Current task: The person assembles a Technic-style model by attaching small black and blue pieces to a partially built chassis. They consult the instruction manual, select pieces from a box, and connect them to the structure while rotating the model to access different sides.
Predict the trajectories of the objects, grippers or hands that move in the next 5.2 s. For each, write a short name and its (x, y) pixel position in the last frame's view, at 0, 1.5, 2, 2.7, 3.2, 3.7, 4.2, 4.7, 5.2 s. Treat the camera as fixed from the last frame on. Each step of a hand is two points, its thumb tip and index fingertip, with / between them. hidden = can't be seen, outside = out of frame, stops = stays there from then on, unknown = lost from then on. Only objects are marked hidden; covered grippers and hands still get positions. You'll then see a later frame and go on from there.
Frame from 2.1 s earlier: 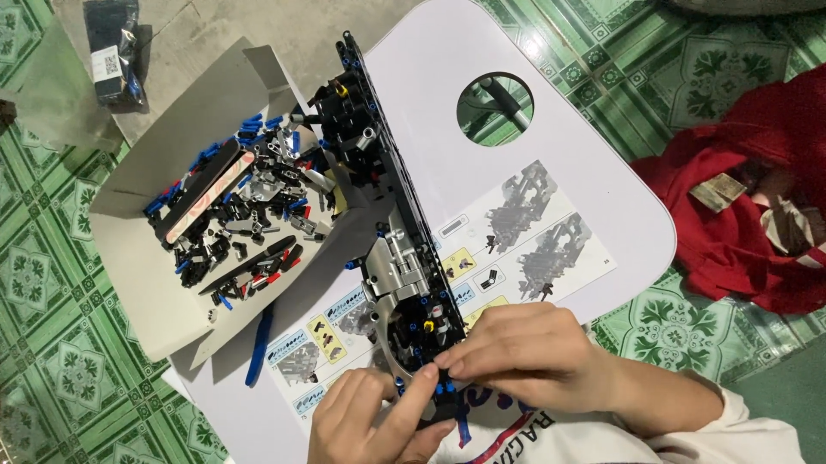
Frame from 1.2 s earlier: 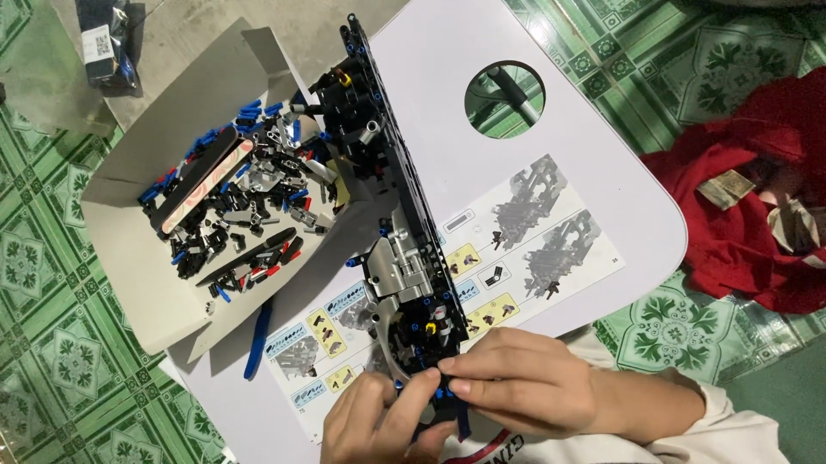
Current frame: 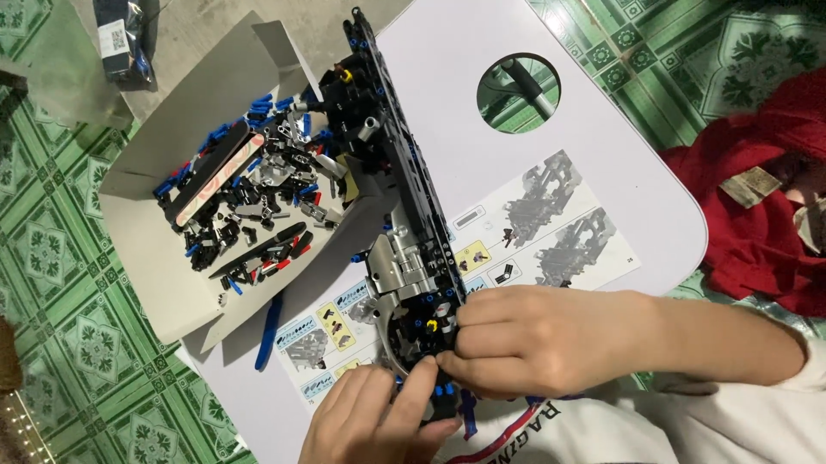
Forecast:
partially built black and silver Technic car chassis: (401, 224) (422, 220) (424, 215) (443, 214) (440, 223) (443, 220) (448, 216) (449, 217) (454, 221)
right hand: (463, 381)/(441, 367) (470, 391)/(434, 364) (466, 391)/(429, 364) (455, 385)/(432, 363) (457, 385)/(434, 366) (463, 391)/(439, 366) (464, 383)/(440, 366) (448, 391)/(438, 364) (445, 395)/(454, 377)

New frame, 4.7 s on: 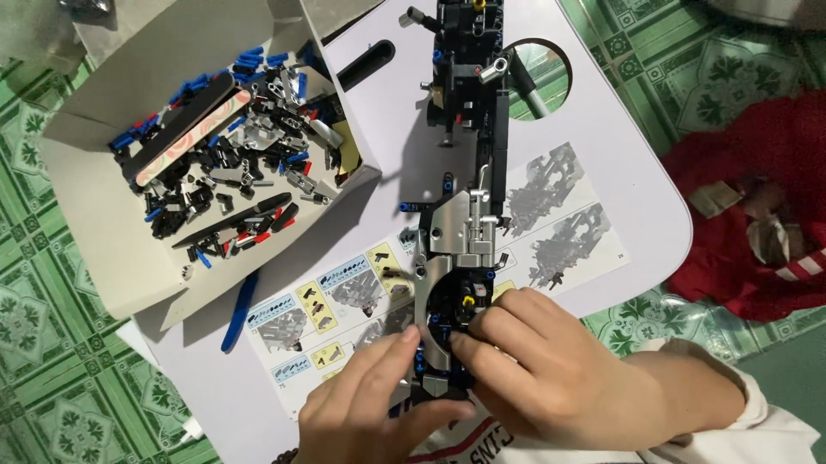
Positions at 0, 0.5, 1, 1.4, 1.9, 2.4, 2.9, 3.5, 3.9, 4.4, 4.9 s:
partially built black and silver Technic car chassis: (471, 191) (476, 195) (479, 194) (472, 192) (467, 189) (461, 190) (469, 183) (481, 185) (489, 189) (492, 189) (504, 195)
left hand: (468, 398)/(413, 330) (469, 400)/(413, 341) (472, 394)/(417, 351) (474, 399)/(410, 348) (472, 398)/(400, 351) (463, 394)/(400, 347) (455, 415)/(398, 312) (459, 379)/(424, 322) (462, 389)/(433, 323) (463, 383)/(459, 330) (461, 395)/(445, 324)
right hand: (464, 371)/(451, 343) (462, 374)/(466, 357) (482, 372)/(464, 338) (489, 377)/(460, 346) (483, 370)/(459, 341) (465, 366)/(459, 341) (494, 366)/(454, 339) (476, 381)/(456, 341) (485, 376)/(460, 336) (478, 403)/(462, 341) (478, 405)/(469, 341)

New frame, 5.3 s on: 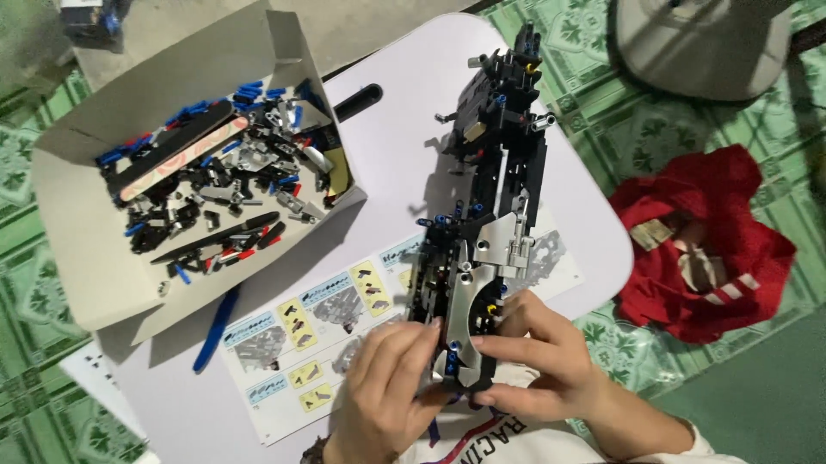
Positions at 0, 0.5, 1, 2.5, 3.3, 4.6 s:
left hand: (460, 382)/(434, 327) (458, 353)/(459, 335) (469, 355)/(466, 338) (432, 343)/(436, 329) (432, 349)/(415, 338) (352, 349)/(339, 301)
right hand: (482, 394)/(474, 341) (503, 360)/(527, 343) (514, 355)/(513, 340) (504, 353)/(482, 320) (456, 329)/(441, 305) (591, 150)/(596, 123)

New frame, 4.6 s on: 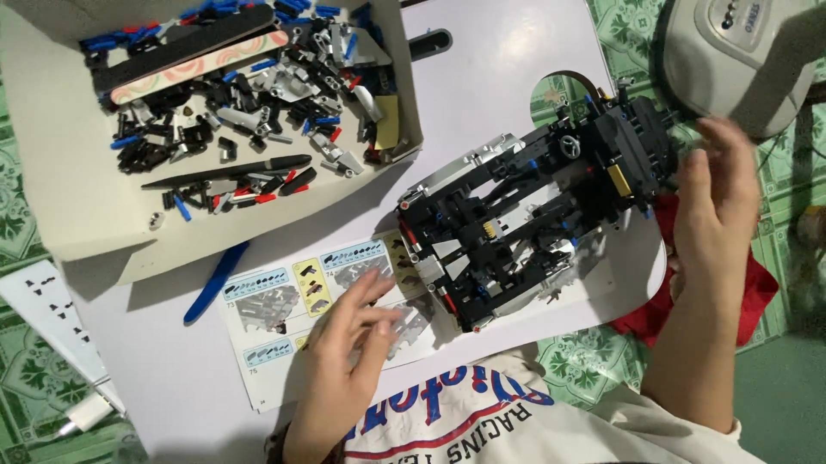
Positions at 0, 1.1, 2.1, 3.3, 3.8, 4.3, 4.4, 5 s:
partially built black and silver Technic car chassis: (532, 206) (514, 149) (509, 137) hidden hidden (520, 137) stops
left hand: (389, 324)/(377, 269) (506, 378)/(492, 293) (302, 390)/(301, 351) (135, 267)/(135, 249) (122, 260)/(127, 253) (132, 248)/(141, 239) (112, 261)/(101, 246) (376, 317)/(391, 297)
right hand: (694, 154)/(697, 127) (563, 2)/outside (615, 12)/(586, 32) unknown

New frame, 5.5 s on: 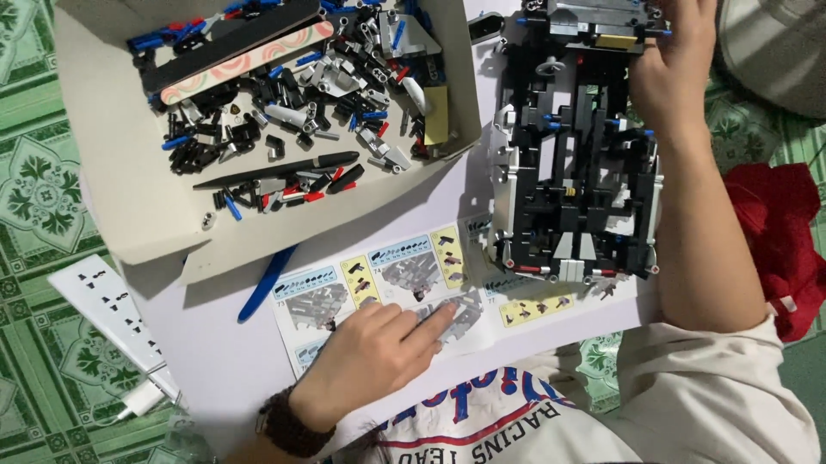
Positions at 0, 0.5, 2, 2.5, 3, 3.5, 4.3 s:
left hand: (434, 343)/(452, 309) (438, 344)/(454, 312) (410, 323)/(449, 301) (407, 319)/(450, 303) (408, 323)/(447, 305) (450, 339)/(468, 306) (454, 346)/(453, 308)
right hand: (653, 46)/outside (656, 37)/outside (641, 23)/outside (646, 31)/(639, 4) (654, 50)/(639, 1) (650, 40)/(640, 4) (667, 52)/outside

